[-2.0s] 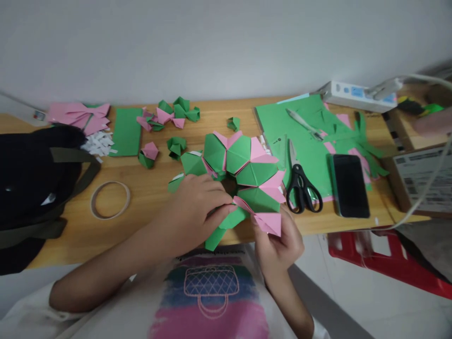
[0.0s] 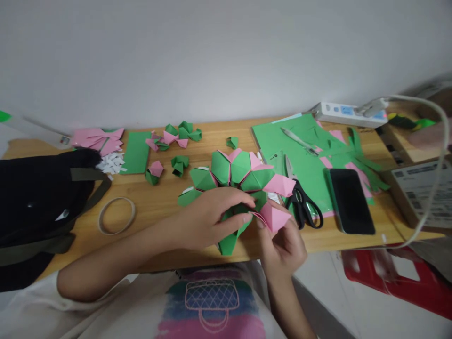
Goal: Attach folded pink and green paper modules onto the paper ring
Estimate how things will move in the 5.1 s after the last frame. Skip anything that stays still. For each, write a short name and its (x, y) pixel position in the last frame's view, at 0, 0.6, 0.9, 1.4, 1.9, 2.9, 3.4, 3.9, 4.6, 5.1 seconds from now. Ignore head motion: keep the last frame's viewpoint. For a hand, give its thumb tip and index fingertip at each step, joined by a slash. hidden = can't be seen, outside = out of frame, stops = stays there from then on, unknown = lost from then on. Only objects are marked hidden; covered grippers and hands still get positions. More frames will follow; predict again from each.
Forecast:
left hand: (248, 215)/(255, 209) (238, 205)/(241, 206) (237, 203)/(240, 206) (239, 194)/(248, 193) (248, 201)/(258, 191) (235, 156)/(244, 160) (228, 158)/(233, 165) (227, 163)/(224, 161) (201, 142)/(219, 130) (214, 218)/(217, 188)

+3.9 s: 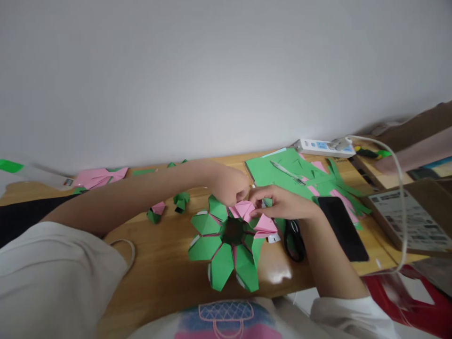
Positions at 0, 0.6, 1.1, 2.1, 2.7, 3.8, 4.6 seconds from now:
green and pink paper ring: (232, 234) (234, 230) (232, 221) (224, 198) (213, 217) stops
thin roll of tape: (122, 256) (122, 256) (122, 256) (122, 256) (113, 264) (193, 333) (200, 322)
left hand: (227, 203)/(226, 204) (204, 186)/(218, 173) (217, 256)/(218, 224) unknown
right hand: (250, 216)/(252, 219) (276, 203)/(264, 199) (247, 237)/(248, 220) (249, 207)/(249, 192) (227, 271)/(226, 260) (197, 328)/(183, 308) (210, 306)/(204, 301)

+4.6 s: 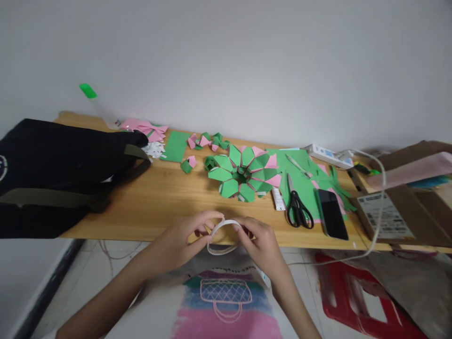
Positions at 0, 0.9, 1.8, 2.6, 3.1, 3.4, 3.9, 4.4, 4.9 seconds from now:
thin roll of tape: (224, 236) (220, 232) (174, 199) (180, 200) (177, 205) (188, 201) (189, 187) (183, 186) (178, 185)
black-handled scissors: (295, 202) (295, 202) (295, 202) (296, 203) (323, 213) (316, 214) (274, 205) (316, 203) (312, 193)
left hand: (213, 236)/(222, 219) (213, 235)/(224, 219) (167, 198)/(170, 187) (175, 200)/(174, 187) (174, 200)/(176, 188) (185, 196)/(192, 182) (186, 181)/(201, 159) (185, 175)/(209, 154) (183, 173)/(199, 153)
right hand: (235, 226)/(227, 226) (238, 225)/(235, 221) (207, 218)/(200, 214) (295, 204)/(300, 203) (347, 221)/(318, 217) (296, 230)/(305, 225) (275, 256)/(284, 223) (369, 298)/(295, 224) (328, 264)/(281, 219)

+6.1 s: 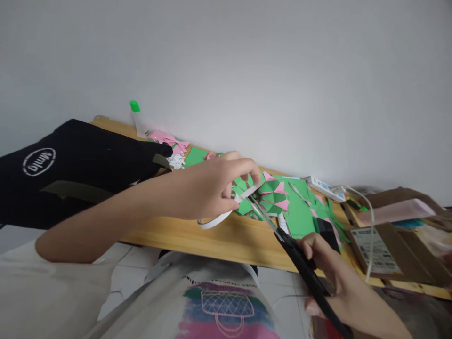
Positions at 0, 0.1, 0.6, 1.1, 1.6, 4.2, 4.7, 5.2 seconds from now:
thin roll of tape: (216, 216) (218, 219) (223, 223) (212, 218) (202, 231) (226, 235) (188, 210) (165, 195)
black-handled scissors: (284, 238) (283, 238) (284, 236) (271, 233) (267, 248) hidden (315, 215) (296, 220)
left hand: (233, 199)/(253, 187) (237, 203)/(258, 191) (241, 205)/(262, 197) (228, 200)/(238, 198) (225, 222)/(231, 212) (220, 237)/(244, 238) unknown
right hand: (300, 303)/(308, 265) (295, 293)/(306, 263) (295, 267)/(311, 261) (290, 263)/(302, 261) (286, 281)/(297, 262) unknown

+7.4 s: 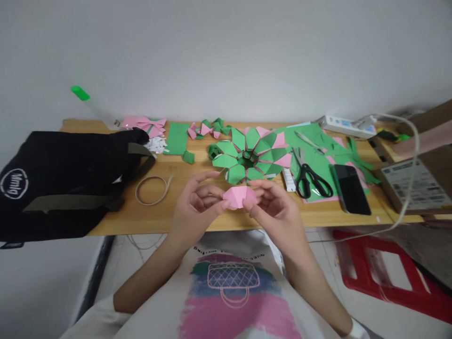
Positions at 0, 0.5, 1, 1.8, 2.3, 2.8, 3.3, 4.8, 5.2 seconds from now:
folded pink paper module: (239, 198) (240, 199) (237, 196) (242, 192) (241, 202) (262, 181) (257, 185) (249, 191) (248, 191)
left hand: (231, 202)/(217, 176) (242, 211)/(236, 173) (226, 184)/(220, 161) (244, 184)/(247, 146) (254, 183)/(241, 139) (245, 193)/(230, 154) (240, 193)/(254, 189) (244, 196)/(233, 162) (245, 195)/(235, 163)
right hand: (245, 202)/(251, 185) (246, 197)/(249, 181) (248, 202)/(251, 184) (247, 196)/(248, 191) (238, 199)/(243, 203) (254, 179)/(257, 181) (264, 186)/(283, 161) (253, 204)/(248, 200) (251, 198)/(248, 194)

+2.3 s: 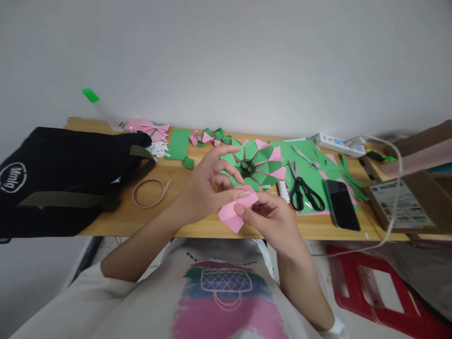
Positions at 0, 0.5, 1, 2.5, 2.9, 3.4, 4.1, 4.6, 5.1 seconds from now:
folded pink paper module: (237, 210) (257, 191) (252, 194) (243, 198) (242, 198) (241, 189) (257, 182) stops
left hand: (250, 192)/(240, 151) (241, 202)/(229, 164) (235, 201)/(249, 198) (240, 204)/(232, 172) (241, 203)/(233, 172) (241, 201)/(229, 171) (234, 189)/(227, 171) (246, 193)/(239, 193) (250, 193)/(245, 193)
right hand: (234, 206)/(238, 210) (249, 188)/(253, 191) (258, 195)/(277, 174) (247, 212)/(243, 208) (245, 207)/(244, 202) (247, 202)/(253, 198) (251, 189)/(254, 199) (253, 190)/(252, 200) (256, 193)/(256, 203)

